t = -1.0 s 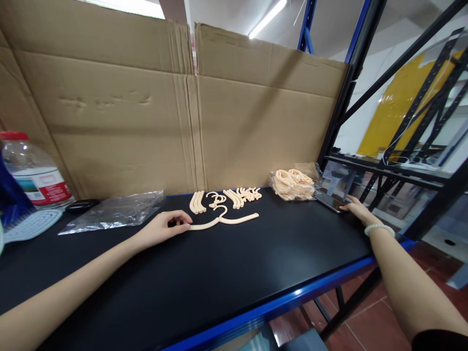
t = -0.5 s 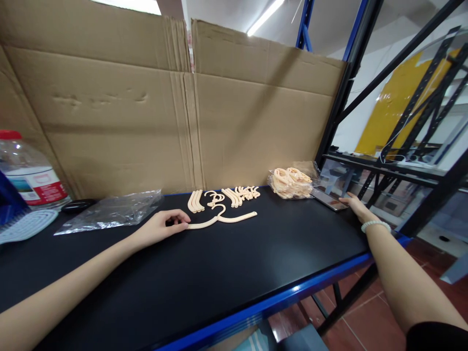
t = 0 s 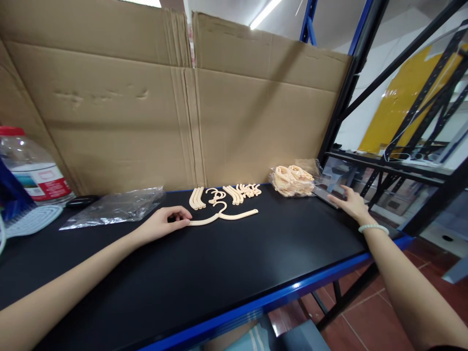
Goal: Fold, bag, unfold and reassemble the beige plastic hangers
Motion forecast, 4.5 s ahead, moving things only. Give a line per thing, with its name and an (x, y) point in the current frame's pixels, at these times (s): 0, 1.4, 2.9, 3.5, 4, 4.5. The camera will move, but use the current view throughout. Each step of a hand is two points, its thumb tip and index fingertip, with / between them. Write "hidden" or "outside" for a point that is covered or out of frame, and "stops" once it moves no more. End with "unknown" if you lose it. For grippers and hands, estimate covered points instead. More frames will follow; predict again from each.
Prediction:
beige plastic hanger arm: (192, 199) (192, 196) (188, 196) (185, 194) (190, 190) (189, 210)
beige plastic hanger hook: (219, 195) (216, 197) (218, 192) (225, 177) (216, 190) (218, 198)
left hand: (191, 220)/(190, 222) (193, 198)/(190, 199) (188, 200)/(186, 200) (187, 199)/(184, 197) (193, 199)/(192, 196) (206, 216)/(201, 217)
right hand: (329, 194)/(340, 187) (215, 199)/(215, 201) (218, 187)/(216, 190) (220, 176)/(222, 179) (218, 183)/(217, 187) (218, 210)/(219, 199)

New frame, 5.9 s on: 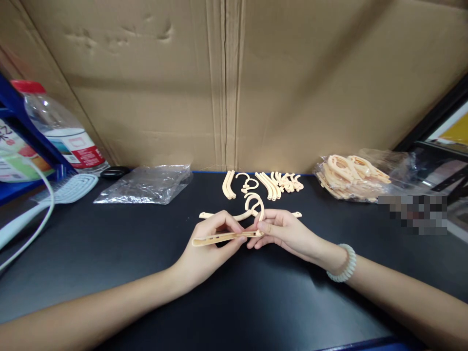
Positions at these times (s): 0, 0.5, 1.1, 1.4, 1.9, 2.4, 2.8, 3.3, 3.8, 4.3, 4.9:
beige plastic hanger arm: (222, 237) (224, 237) (224, 234) (225, 234) (224, 227) (220, 224) (213, 217) (205, 216) (205, 213) (205, 213) (211, 212)
beige plastic hanger hook: (259, 208) (261, 207) (262, 208) (262, 209) (263, 210) (256, 209) (253, 204) (250, 204) (250, 201) (245, 200) (241, 200)
beige plastic hanger arm: (273, 185) (273, 185) (273, 185) (273, 185) (273, 185) (273, 185) (273, 185) (273, 185) (271, 185) (283, 181) (272, 202)
left hand: (245, 236)/(240, 239) (247, 236)/(241, 240) (248, 236)/(241, 240) (247, 237)/(240, 241) (249, 235)/(239, 237) (254, 242)/(243, 234) (247, 230)/(244, 228) (243, 229)/(243, 224) (245, 225)/(242, 222) (246, 229)/(241, 224) (249, 231)/(242, 227)
right hand: (255, 224)/(257, 230) (257, 224)/(259, 231) (257, 224)/(259, 229) (253, 227)/(257, 231) (252, 226)/(255, 230) (250, 235)/(249, 236) (258, 202)/(255, 200) (266, 196)/(260, 190) (268, 198)/(265, 200) (286, 164)/(280, 168) (272, 207)/(267, 207)

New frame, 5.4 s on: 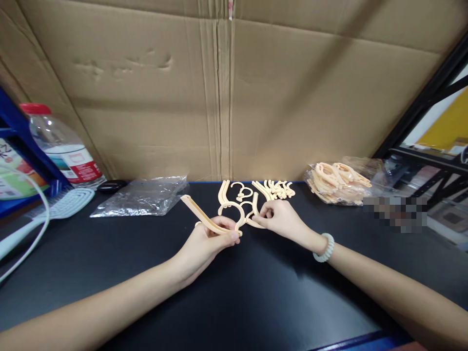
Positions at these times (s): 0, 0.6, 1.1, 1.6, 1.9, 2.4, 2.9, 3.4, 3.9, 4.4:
beige plastic hanger arm: (207, 220) (207, 223) (210, 228) (213, 231) (213, 232) (212, 233) (211, 230) (221, 234) (225, 238) (224, 231)
beige plastic hanger hook: (235, 208) (233, 212) (230, 227) (231, 231) (231, 232) (231, 233) (233, 221) (261, 217) (232, 209) (249, 207)
beige plastic hanger arm: (256, 208) (262, 203) (261, 220) (262, 230) (259, 234) (251, 232) (251, 217) (278, 231) (275, 221) (273, 228)
left hand: (243, 236)/(236, 235) (243, 238)/(236, 236) (245, 247)/(242, 243) (247, 252)/(243, 249) (247, 255)/(241, 251) (246, 254)/(239, 251) (248, 247)/(239, 246) (219, 212)/(209, 217) (230, 241)/(232, 236) (225, 233)/(228, 232)
right hand: (251, 217)/(262, 224) (253, 227)/(250, 225) (250, 239)/(242, 240) (249, 245)/(244, 248) (249, 247)/(244, 250) (249, 253)/(247, 257) (244, 251)/(251, 251) (278, 236)/(278, 229) (272, 225)/(274, 219) (283, 233)/(280, 226)

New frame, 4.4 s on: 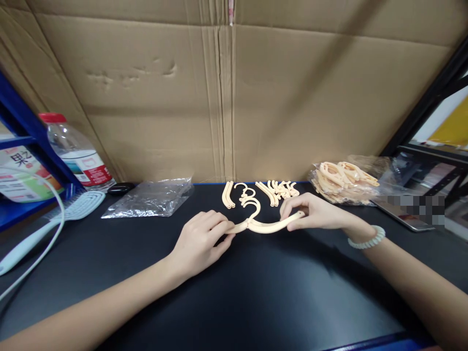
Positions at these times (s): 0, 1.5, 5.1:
beige plastic hanger arm: (229, 230) (235, 228) (238, 253)
left hand: (230, 232)/(233, 232) (227, 231)/(234, 231) outside
right hand: (287, 232)/(285, 225) (283, 226)/(282, 223) (282, 200)/(283, 206)

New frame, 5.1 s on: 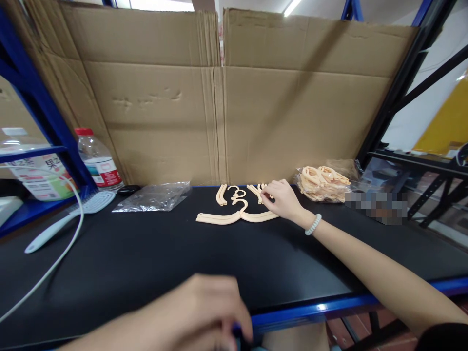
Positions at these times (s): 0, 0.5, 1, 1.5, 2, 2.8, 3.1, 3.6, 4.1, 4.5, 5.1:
beige plastic hanger arm: (218, 196) (218, 196) (218, 196) (218, 194) (214, 191) (212, 191) (210, 190) (217, 192) (215, 216) (212, 219) (213, 222)
beige plastic hanger hook: (233, 190) (233, 190) (233, 190) (233, 190) (240, 185) (235, 181) (228, 175) (246, 191) (246, 200) (252, 203) (244, 204)
left hand: (238, 338)/(255, 348) (211, 218)/(217, 218) (211, 202)/(213, 201) (217, 193)/(215, 191) (215, 194)/(212, 190) (213, 194)/(211, 190) (213, 193)/(211, 189) (223, 199)/(222, 197) (231, 220)/(222, 220) (230, 223)/(224, 222) (229, 225)/(225, 225)
right hand: (263, 194)/(265, 200) (265, 218)/(264, 215) (250, 193)/(247, 195) (241, 196)/(239, 197) (243, 181)/(241, 184) (232, 180)/(233, 174) (230, 171)/(230, 172) (243, 193)/(248, 189) (242, 218)/(246, 195) (241, 216)/(244, 215) (237, 215)/(240, 218)

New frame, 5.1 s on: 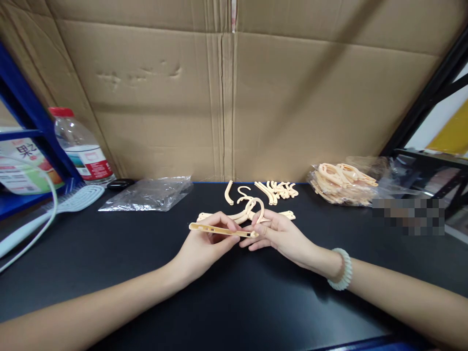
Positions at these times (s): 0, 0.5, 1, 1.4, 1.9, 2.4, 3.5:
beige plastic hanger arm: (221, 231) (220, 235) (223, 240) (227, 245) (228, 240) (220, 223) (218, 216)
beige plastic hanger hook: (258, 208) (258, 208) (258, 212) (260, 216) (261, 223) (260, 209) (251, 208)
left hand: (242, 236)/(235, 236) (244, 240)/(236, 240) (247, 244)/(239, 245) (249, 248)/(241, 249) (253, 247)/(241, 246) (244, 231)/(235, 228) (247, 233)/(240, 227)
right hand: (251, 224)/(254, 226) (249, 224)/(254, 229) (248, 229)/(254, 232) (247, 234)/(255, 235) (251, 238)/(255, 239) (250, 227)/(252, 228) (271, 200)/(266, 198)

